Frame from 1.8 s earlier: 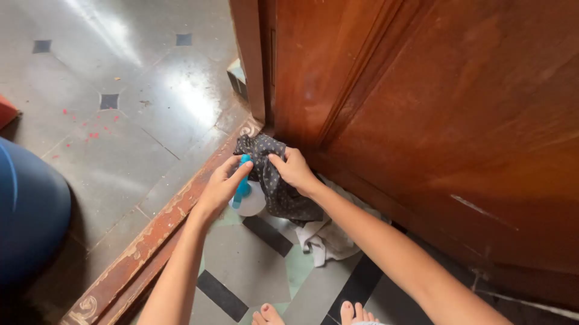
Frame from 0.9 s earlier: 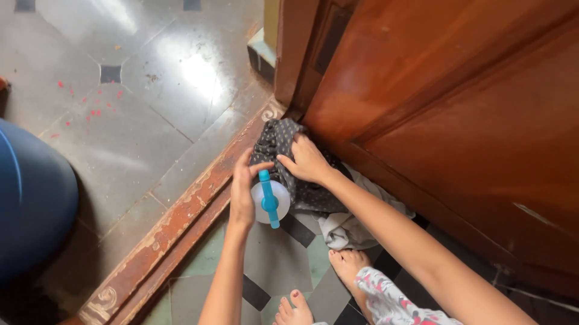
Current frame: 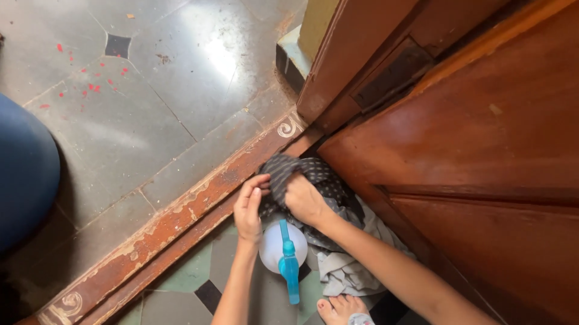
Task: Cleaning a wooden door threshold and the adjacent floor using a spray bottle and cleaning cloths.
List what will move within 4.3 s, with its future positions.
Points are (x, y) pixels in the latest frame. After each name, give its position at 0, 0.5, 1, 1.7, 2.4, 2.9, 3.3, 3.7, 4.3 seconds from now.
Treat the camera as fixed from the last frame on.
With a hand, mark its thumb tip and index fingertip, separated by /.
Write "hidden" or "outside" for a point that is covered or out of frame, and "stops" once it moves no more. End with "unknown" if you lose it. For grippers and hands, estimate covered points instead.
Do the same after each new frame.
white spray bottle with blue trigger: (284, 250) (284, 250) (284, 250) (284, 250) (284, 250) (284, 250) (284, 250) (284, 250) (272, 273)
dark polka-dot cloth: (308, 188) (298, 183) (302, 189) (303, 192) (297, 196) (292, 186) (289, 190) (300, 193) (295, 202)
left hand: (258, 189)/(266, 177) (263, 202)/(259, 177) (263, 210)/(260, 187) (260, 213)/(257, 192) (250, 222)/(244, 190) (250, 220)/(243, 189) (250, 221)/(242, 190) (257, 209)/(256, 185) (249, 218)/(247, 200)
right hand: (283, 196)/(275, 183) (302, 184)/(297, 169) (290, 200)/(285, 188) (282, 206)/(278, 199) (282, 212)/(268, 201) (298, 188)/(297, 181) (289, 192)/(283, 178) (285, 217)/(271, 194) (267, 269)/(276, 226)

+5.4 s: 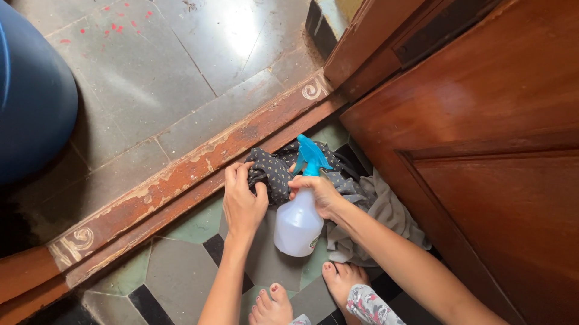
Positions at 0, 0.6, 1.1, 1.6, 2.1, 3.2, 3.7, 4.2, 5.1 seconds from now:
white spray bottle with blue trigger: (301, 208) (313, 207) (309, 207) (310, 206) (284, 215) (249, 225) (246, 232) (246, 233) (243, 241)
dark polka-dot cloth: (288, 172) (292, 171) (293, 166) (299, 159) (303, 167) (332, 159) (330, 156) (333, 163) (326, 161)
left hand: (257, 182)/(250, 163) (265, 180)/(267, 161) (269, 175)/(270, 157) (280, 160)/(278, 136) (286, 172)/(280, 158) (270, 192)/(267, 181) (268, 195)/(262, 188) (271, 193)/(267, 182) (268, 191)/(259, 190)
right hand: (293, 182)/(290, 171) (300, 189)/(294, 166) (301, 179)/(306, 179) (299, 179)/(303, 175) (303, 181)/(292, 161) (306, 148)/(294, 129) (291, 163)/(278, 143) (306, 148)/(299, 129) (284, 161)/(273, 147)

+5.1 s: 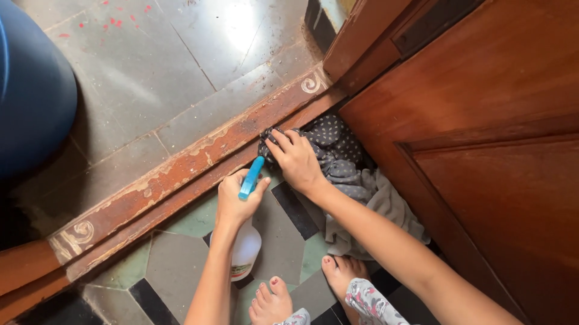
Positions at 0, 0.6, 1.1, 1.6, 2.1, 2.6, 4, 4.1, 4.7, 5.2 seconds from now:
white spray bottle with blue trigger: (242, 230) (226, 232) (215, 228) (215, 223) (215, 227) (217, 226) (217, 239) (217, 240) (224, 237) (217, 239)
dark polka-dot cloth: (326, 152) (330, 152) (320, 153) (330, 150) (320, 150) (316, 152) (330, 153) (325, 154) (339, 160) (331, 156)
left hand: (267, 181)/(258, 180) (234, 187)/(240, 179) (235, 186)/(244, 177) (228, 183)/(234, 175) (234, 185)/(239, 178) (237, 183)/(242, 177) (229, 201)/(229, 186) (228, 201)/(227, 188) (247, 197)/(243, 181) (232, 197)/(228, 184)
right hand: (284, 152)/(272, 137) (300, 135)/(287, 124) (278, 158)/(268, 136) (291, 142)/(281, 131) (272, 156)/(263, 146) (268, 164)/(258, 151) (303, 133)/(293, 122) (276, 150)/(268, 140) (311, 133)/(307, 114) (295, 145)/(285, 128)

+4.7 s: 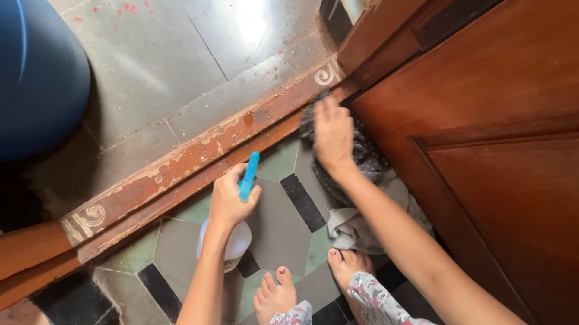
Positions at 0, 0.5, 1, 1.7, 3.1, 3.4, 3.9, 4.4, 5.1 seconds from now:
white spray bottle with blue trigger: (232, 224) (226, 226) (235, 219) (224, 215) (209, 214) stops
dark polka-dot cloth: (348, 152) (341, 147) (328, 152) (326, 149) (328, 149) (327, 146) (325, 144) (326, 142) (329, 136)
left hand: (255, 185)/(251, 169) (241, 184)/(237, 171) (239, 199)/(239, 180) (227, 206)/(210, 196) (290, 161)/(288, 129) (296, 146)/(297, 123) (291, 154)/(292, 124) (273, 155)/(264, 124) (285, 151)/(283, 131)
right hand: (320, 123)/(317, 104) (304, 134)/(295, 117) (310, 131)/(298, 120) (284, 152)/(269, 137) (305, 129)/(298, 116) (319, 143)/(316, 114) (306, 138)/(299, 125) (278, 161)/(270, 142) (287, 141)/(284, 127)

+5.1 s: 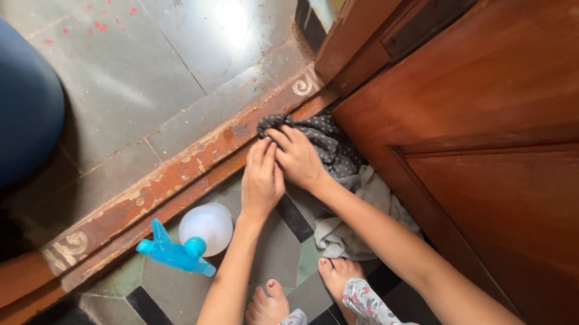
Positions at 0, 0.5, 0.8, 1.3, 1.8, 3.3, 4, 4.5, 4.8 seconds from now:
dark polka-dot cloth: (318, 146) (326, 151) (331, 146) (323, 144) (318, 144) (313, 151) (320, 145) (315, 149) (311, 138)
left hand: (275, 163)/(272, 144) (288, 156)/(285, 131) (284, 158)/(280, 133) (278, 162)/(276, 136) (275, 166)/(274, 140) (271, 167)/(269, 143) (269, 167)/(264, 142) (272, 167)/(268, 141) (271, 162)/(267, 129)
right hand: (277, 153)/(272, 140) (293, 141)/(287, 130) (298, 137)/(292, 125) (282, 153)/(278, 144) (278, 156)/(272, 145) (300, 133)/(299, 128) (285, 157)/(280, 142) (296, 134)/(289, 127) (269, 141)/(263, 124)

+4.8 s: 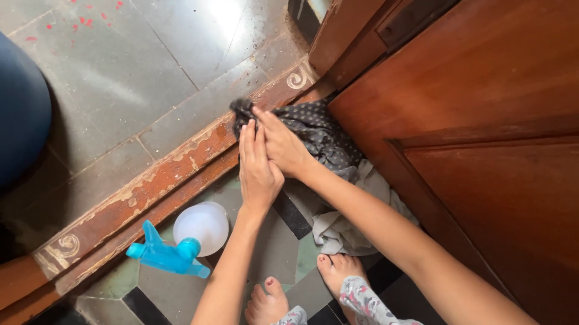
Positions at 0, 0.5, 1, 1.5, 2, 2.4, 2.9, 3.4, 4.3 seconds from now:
dark polka-dot cloth: (306, 134) (300, 138) (298, 128) (303, 124) (318, 112) (322, 109) (325, 107) (322, 118) (319, 130)
left hand: (265, 160)/(260, 126) (258, 158)/(251, 127) (256, 163)/(246, 133) (259, 176)/(254, 139) (273, 137)/(265, 101) (289, 101)/(283, 64) (297, 124)/(292, 88) (274, 119)/(265, 89) (263, 124)/(252, 106)
right hand: (263, 138)/(255, 121) (268, 131)/(259, 116) (267, 122)/(260, 113) (267, 111)/(271, 105) (283, 114)/(286, 95) (291, 96)/(293, 75) (294, 87)/(295, 73) (276, 112)/(271, 96) (261, 112)/(259, 101)

